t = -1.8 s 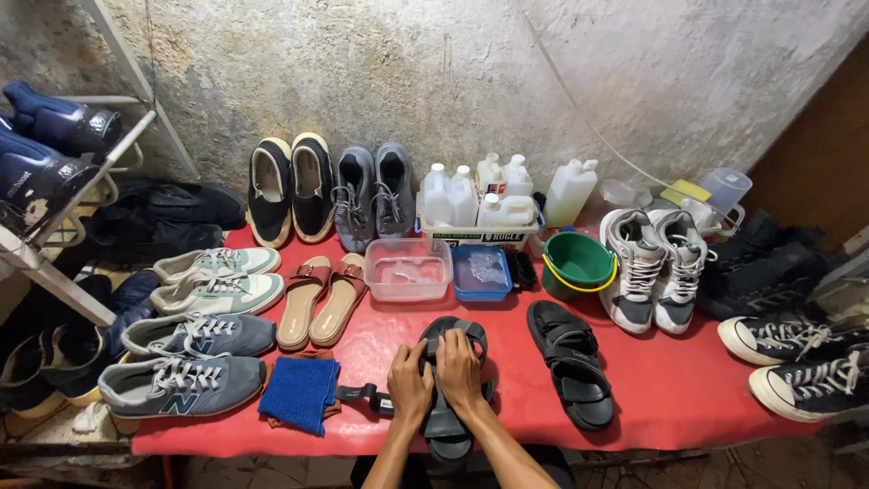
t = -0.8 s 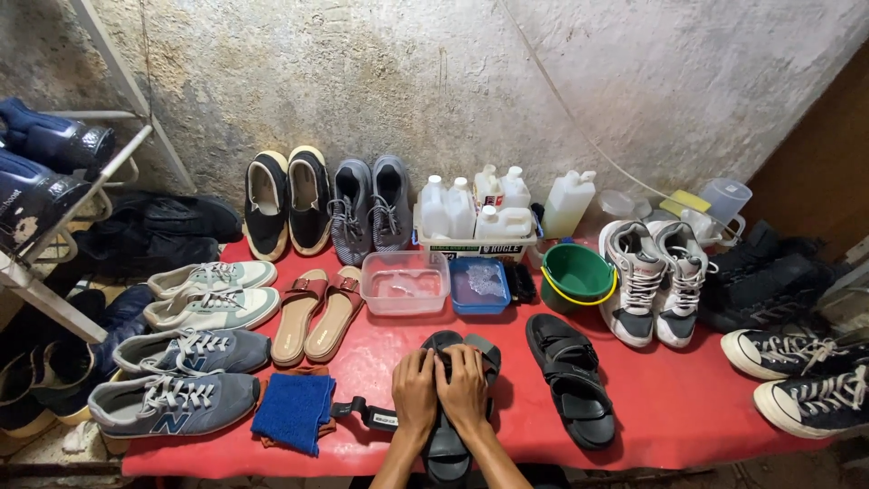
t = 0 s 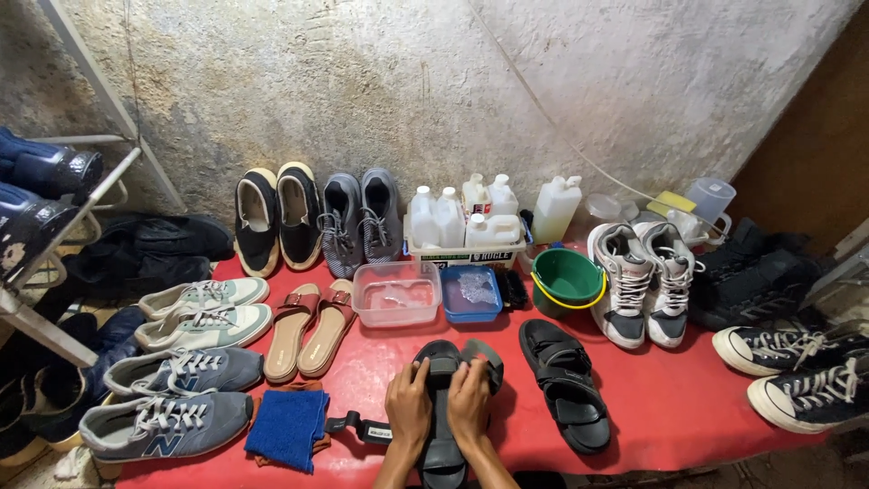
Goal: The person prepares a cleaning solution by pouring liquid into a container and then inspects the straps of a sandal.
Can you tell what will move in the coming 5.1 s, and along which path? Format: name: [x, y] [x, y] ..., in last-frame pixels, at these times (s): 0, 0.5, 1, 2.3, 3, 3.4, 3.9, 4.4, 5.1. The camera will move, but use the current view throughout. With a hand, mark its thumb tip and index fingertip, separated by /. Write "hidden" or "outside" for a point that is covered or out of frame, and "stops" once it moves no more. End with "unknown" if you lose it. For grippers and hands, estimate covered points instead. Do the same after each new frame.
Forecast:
left hand: [423, 384]/[426, 360] [423, 387]/[428, 357] [415, 387]/[417, 347] [414, 382]/[411, 361] [391, 380]/[400, 393] [398, 373]/[399, 379] [418, 401]/[417, 388] [421, 392]/[398, 364] [417, 391]/[389, 367]
right hand: [459, 367]/[463, 364] [475, 365]/[477, 371] [470, 365]/[477, 361] [465, 368]/[473, 362] [479, 373]/[476, 367] [468, 381]/[468, 369] [482, 398]/[486, 387] [491, 401]/[494, 389] [499, 399]/[506, 387]

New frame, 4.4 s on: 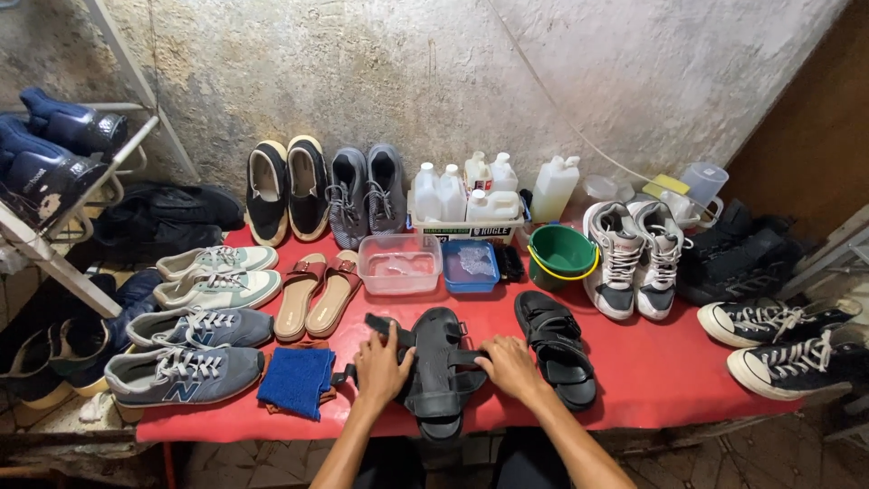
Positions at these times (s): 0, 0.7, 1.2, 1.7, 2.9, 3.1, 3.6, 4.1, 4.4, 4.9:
black strap sandal: [439, 372] [437, 373] [436, 373] [401, 370] [394, 365] stops
black strap sandal: [555, 349] [555, 349] [555, 349] [555, 349] [502, 357] [478, 362] stops
left hand: [414, 350]/[393, 325] [410, 348]/[385, 327] [411, 364]/[406, 339] [372, 357]/[377, 337] [452, 408]/[452, 405] [461, 390]/[460, 362] [458, 377]/[454, 355] [485, 379]/[487, 364] [479, 375]/[475, 365] [477, 371]/[467, 364]
right hand: [479, 360]/[482, 349] [484, 351]/[492, 343] [478, 378]/[492, 359] [430, 385]/[436, 350] [532, 386]/[527, 363] [507, 393]/[503, 369] [491, 379]/[489, 364] [492, 368]/[488, 367] [489, 369]/[483, 368] [486, 375]/[481, 364]

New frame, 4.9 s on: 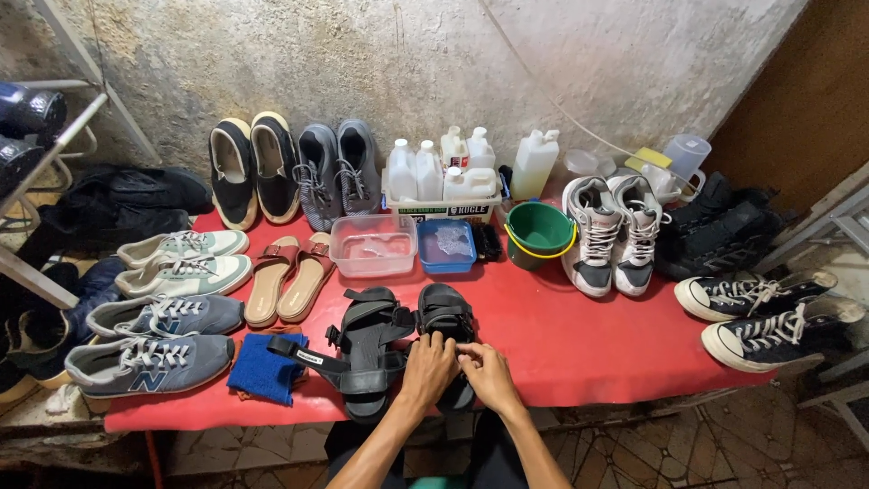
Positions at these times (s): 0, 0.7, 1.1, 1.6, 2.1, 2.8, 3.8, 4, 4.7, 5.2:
left hand: [456, 357]/[446, 350] [444, 350]/[440, 356] [451, 355]/[452, 340] [455, 350]/[444, 341] [449, 351]/[444, 350] [444, 352]/[433, 347] [429, 339]/[427, 344] [441, 349]/[433, 345] [418, 339]/[417, 352] [435, 342]/[429, 348]
right hand: [463, 361]/[459, 350] [462, 359]/[461, 351] [465, 357]/[462, 348] [459, 366]/[456, 344] [456, 367]/[453, 357] [452, 366]/[452, 355] [450, 358]/[452, 354] [451, 359]/[453, 353] [456, 356]/[449, 352] [443, 357]/[439, 345]

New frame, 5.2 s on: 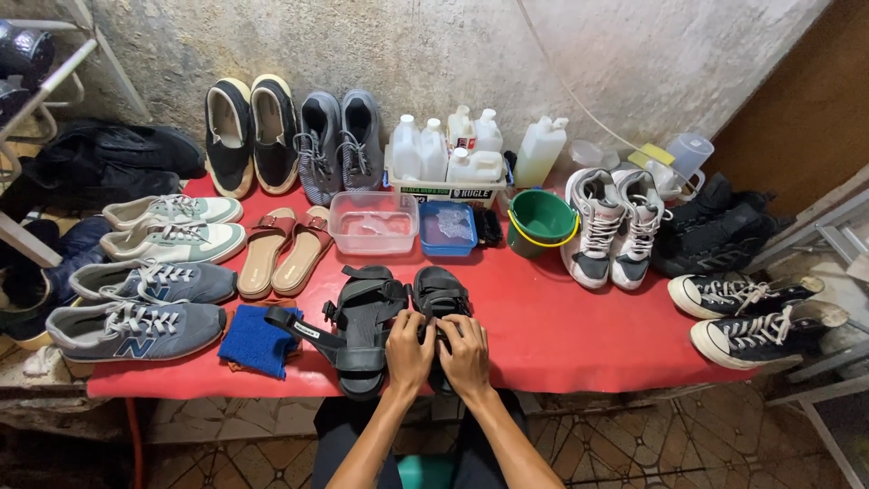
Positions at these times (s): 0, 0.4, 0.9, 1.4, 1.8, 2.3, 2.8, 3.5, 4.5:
left hand: [434, 322]/[427, 327] [415, 315]/[416, 326] [401, 321]/[377, 309] [431, 344]/[441, 325] [424, 341]/[424, 326] [424, 326]/[422, 320] [427, 320]/[423, 294] [426, 318]/[420, 302] [425, 317]/[424, 304]
right hand: [440, 337]/[438, 325] [445, 334]/[442, 331] [465, 340]/[464, 311] [438, 340]/[447, 334] [459, 318]/[457, 314] [547, 294]/[525, 297] [512, 325]/[516, 307] [528, 301]/[519, 309] [429, 314]/[422, 297]

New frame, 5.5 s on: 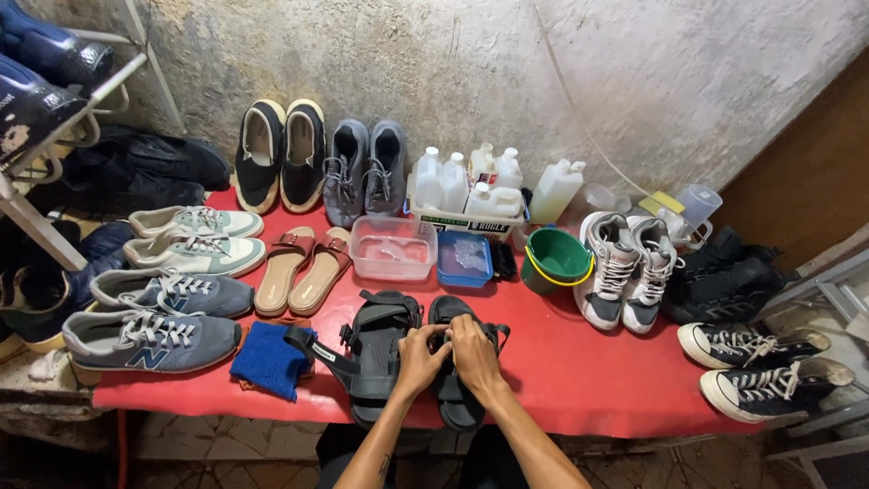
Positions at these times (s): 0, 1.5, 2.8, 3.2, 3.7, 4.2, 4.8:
left hand: [451, 347]/[448, 330] [447, 341]/[439, 344] [445, 345]/[439, 336] [455, 345]/[449, 328] [446, 347]/[439, 332] [471, 358]/[471, 334] [473, 350]/[468, 336]
right hand: [448, 332]/[455, 334] [449, 334]/[454, 335] [468, 333]/[471, 337] [461, 337]/[468, 343] [487, 334]/[489, 344] [496, 338]/[491, 341] [493, 341]/[489, 349]

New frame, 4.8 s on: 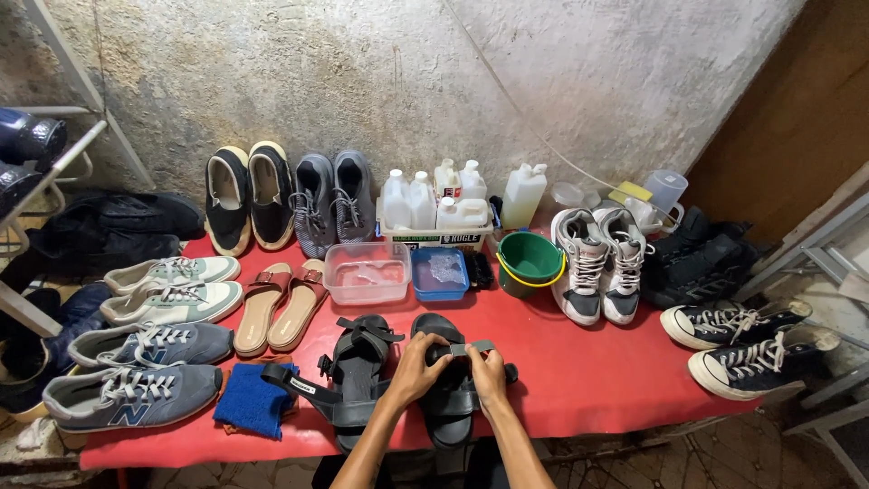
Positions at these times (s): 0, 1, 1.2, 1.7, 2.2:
right hand: [471, 347]/[469, 355] [453, 361]/[453, 344] [454, 361]/[458, 340] [447, 361]/[448, 345] [461, 349]/[457, 339]

